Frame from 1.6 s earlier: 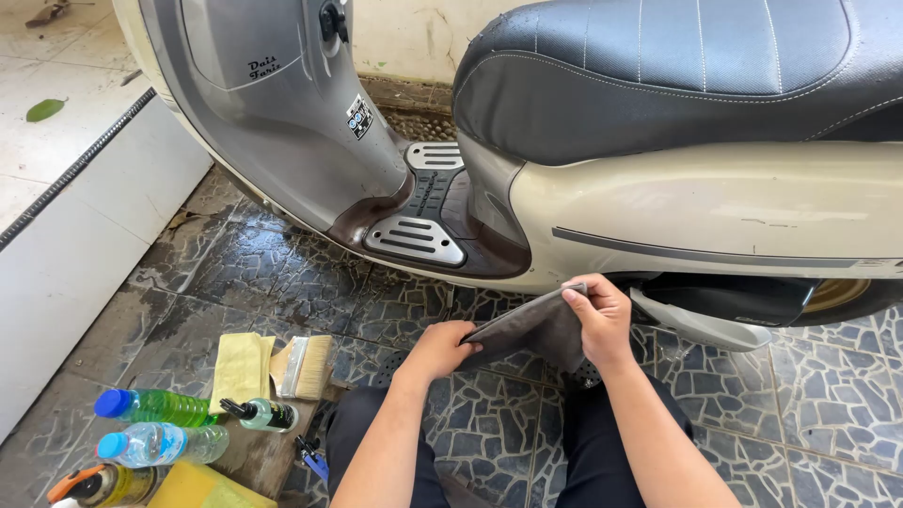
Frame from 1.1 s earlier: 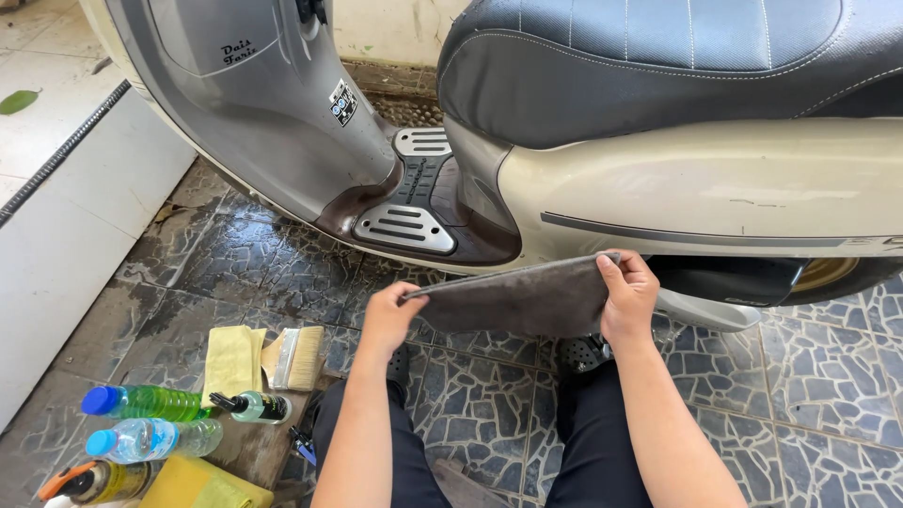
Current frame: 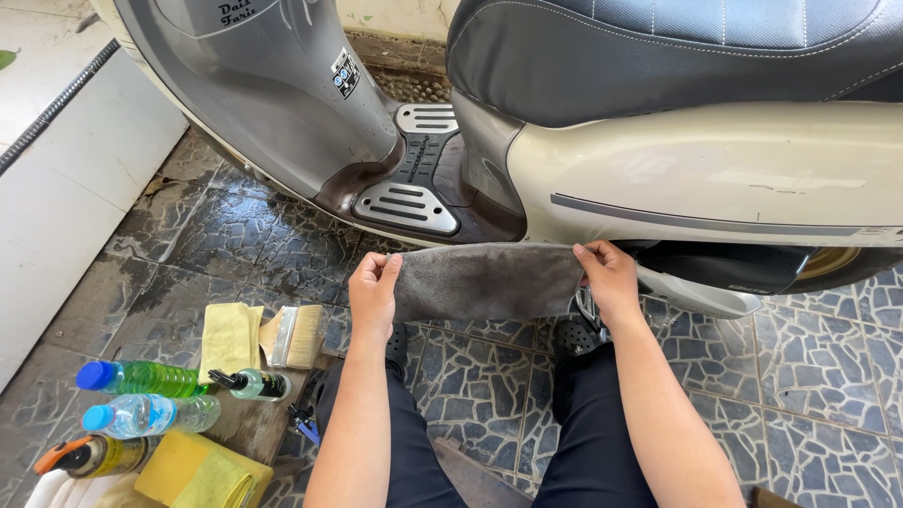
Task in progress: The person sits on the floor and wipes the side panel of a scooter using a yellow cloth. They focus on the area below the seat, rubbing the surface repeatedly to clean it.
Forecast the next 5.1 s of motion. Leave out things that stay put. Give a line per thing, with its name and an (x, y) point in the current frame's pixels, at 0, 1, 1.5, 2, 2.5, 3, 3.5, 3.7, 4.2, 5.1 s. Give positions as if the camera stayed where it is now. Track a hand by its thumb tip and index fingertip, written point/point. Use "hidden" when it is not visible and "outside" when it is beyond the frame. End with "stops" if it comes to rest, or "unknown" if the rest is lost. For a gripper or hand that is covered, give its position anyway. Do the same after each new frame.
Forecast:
dark gray cloth: (487, 281) (486, 297) (496, 305) (511, 303) (485, 290) (487, 288) (488, 291) (488, 291) (490, 294) (485, 272)
left hand: (402, 256)/(400, 267) (483, 271)/(480, 264) (480, 289)/(485, 262) (464, 297)/(465, 287) (449, 271)/(447, 269) (448, 268)/(449, 262) (450, 266)/(452, 261) (448, 263)/(453, 257) (437, 260)/(444, 252) (432, 259)/(440, 254)
right hand: (579, 248)/(575, 255) (493, 269)/(489, 263) (494, 275)/(489, 268) (539, 272)/(531, 273) (530, 262)/(523, 256) (532, 256)/(525, 251) (531, 257)/(525, 252) (532, 256)/(525, 251) (537, 249)/(526, 249) (532, 249)/(531, 242)

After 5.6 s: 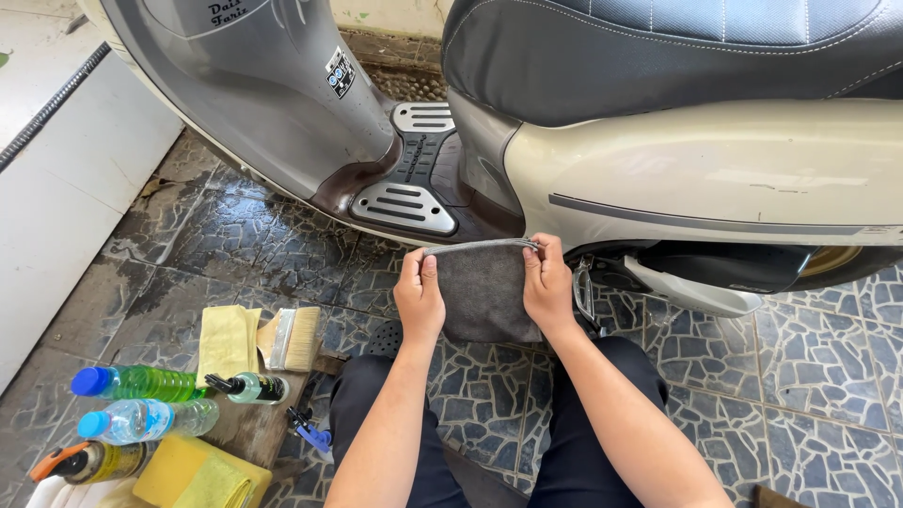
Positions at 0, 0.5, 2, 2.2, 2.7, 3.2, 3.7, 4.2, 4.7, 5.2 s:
dark gray cloth: (483, 291) (479, 269) (321, 348) (252, 393) (264, 411) (271, 404) (273, 410) (277, 404) (259, 410) (271, 372)
left hand: (428, 258)/(434, 253) (480, 267)/(474, 266) (304, 394)/(226, 340) (231, 437)/(141, 411) (271, 445)/(225, 422) (276, 442)/(238, 423) (273, 450)/(239, 432) (278, 445)/(246, 428) (284, 448)/(259, 424) (275, 454)/(255, 434)
right hand: (529, 248)/(528, 243) (487, 270)/(489, 263) (328, 403)/(281, 344) (254, 431)/(207, 407) (261, 445)/(225, 429) (266, 436)/(233, 416) (283, 437)/(252, 425) (298, 432)/(269, 423) (277, 421)/(256, 411) (259, 426)/(243, 414)

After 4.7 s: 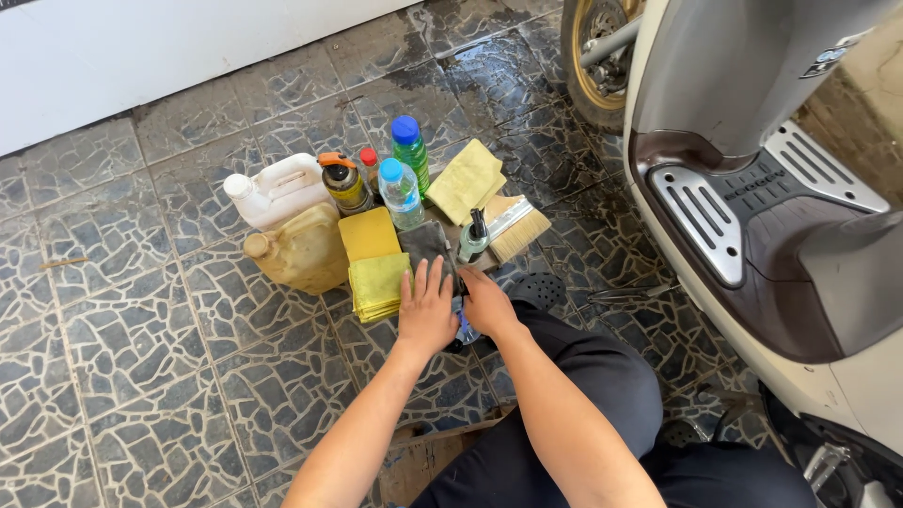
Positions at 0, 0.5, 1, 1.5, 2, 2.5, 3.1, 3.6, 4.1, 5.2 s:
dark gray cloth: (430, 254) (465, 237) (465, 237) (465, 237) (465, 237) (465, 237) hidden hidden hidden hidden
folded yellow-green microfiber cloth: (378, 286) (378, 286) (422, 277) (428, 282) (452, 286) (826, 322) outside outside outside outside
left hand: (448, 314)/(447, 277) (446, 316)/(449, 287) (418, 287)/(407, 255) (426, 298)/(415, 263) (448, 299)/(437, 255) (780, 323)/(820, 286) outside outside outside outside
right hand: (471, 295)/(458, 268) (469, 291)/(458, 265) (445, 288)/(438, 253) (446, 286)/(443, 252) (464, 287)/(463, 254) (798, 326)/(815, 333) outside outside outside outside

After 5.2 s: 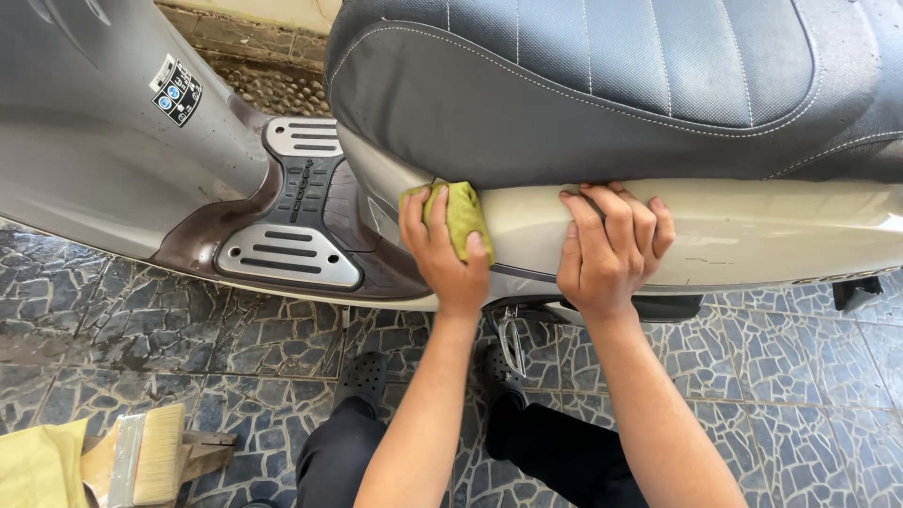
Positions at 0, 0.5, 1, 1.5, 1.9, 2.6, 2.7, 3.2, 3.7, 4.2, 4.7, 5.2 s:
folded yellow-green microfiber cloth: (451, 222) (453, 220) (473, 224) (517, 229) (475, 225) (530, 228) (537, 229) (490, 222) (532, 212) (605, 208) (817, 217) (853, 230)
left hand: (478, 232)/(447, 187) (473, 234)/(447, 185) (497, 238)/(472, 188) (545, 249)/(511, 199) (501, 236)/(472, 194) (556, 255)/(542, 197) (557, 255)/(542, 196) (524, 238)/(487, 184) (519, 267)/(507, 209) (607, 257)/(597, 200) (780, 258)/(832, 202) (810, 269)/(858, 209)
right hand: (573, 220)/(561, 191) (578, 217)/(561, 189) (576, 216)/(561, 187) (579, 227)/(564, 190) (578, 217)/(564, 192) (577, 218)/(568, 195) (579, 221)/(569, 196) (581, 232)/(572, 199) (533, 255)/(525, 213) (626, 252)/(617, 214) (814, 257)/(835, 214) (817, 246)/(879, 206)

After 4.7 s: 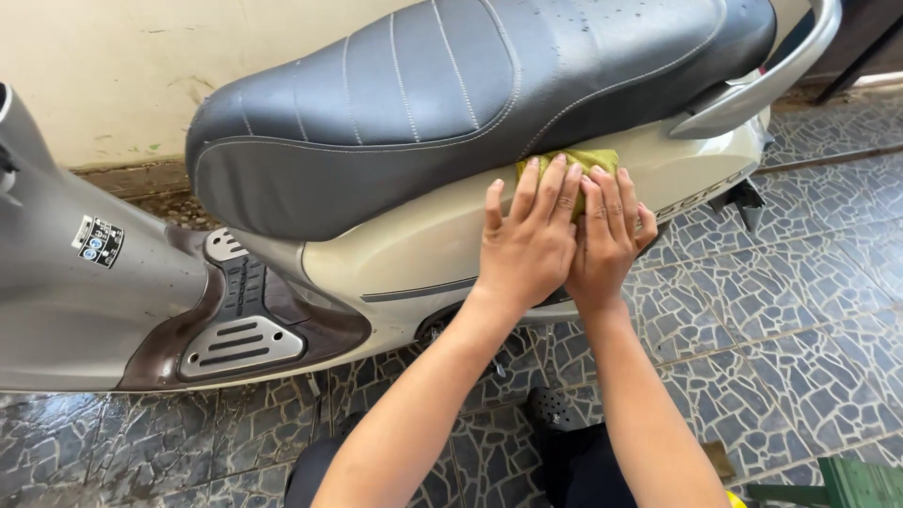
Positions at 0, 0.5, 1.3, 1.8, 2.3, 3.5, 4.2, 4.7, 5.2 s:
folded yellow-green microfiber cloth: (573, 181) (616, 179) (614, 224) (620, 235) (608, 249) (615, 255) (642, 235) (638, 243) (629, 250)
left hand: (571, 219)/(579, 166) (582, 221)/(591, 166) (574, 216)/(602, 173) (626, 208)/(661, 172) (640, 207)/(668, 178) (645, 209)/(670, 185) (652, 206)/(675, 187) (650, 210)/(677, 191) (655, 212)/(682, 191)
right hand: (580, 211)/(580, 175) (593, 201)/(628, 154) (584, 247)/(628, 216) (568, 255)/(616, 233) (600, 238)/(660, 234) (562, 258)/(624, 247) (606, 251)/(681, 247) (596, 250)/(666, 249) (579, 255)/(643, 246)

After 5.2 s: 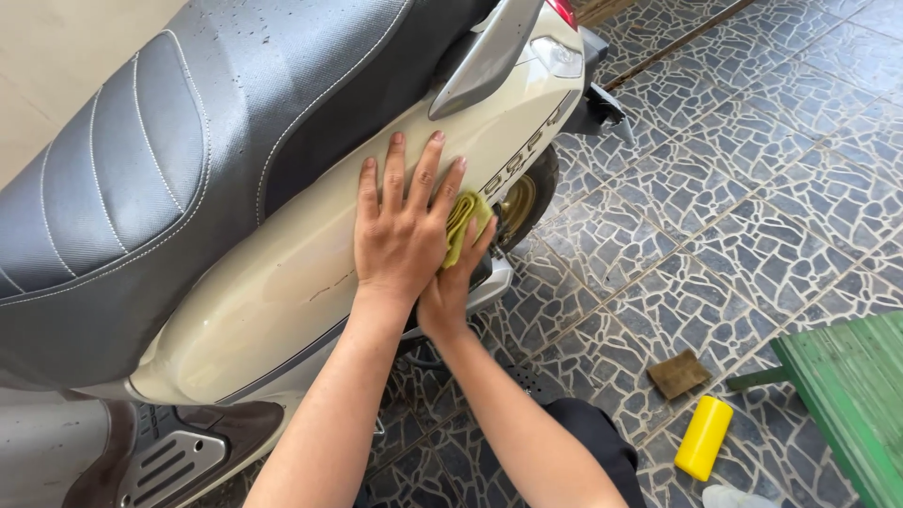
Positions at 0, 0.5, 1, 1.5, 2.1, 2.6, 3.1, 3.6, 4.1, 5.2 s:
folded yellow-green microfiber cloth: (467, 226) (477, 219) (495, 198) (509, 180) (495, 190) (493, 189) (489, 193) (487, 194) (475, 207) (465, 220)
right hand: (421, 252)/(478, 216) (447, 245)/(496, 216) (469, 222)/(516, 195) (484, 207)/(535, 177) (467, 223)/(518, 180) (468, 225)/(517, 177) (461, 226)/(503, 177) (462, 233)/(505, 180) (449, 242)/(488, 194) (431, 246)/(478, 204)

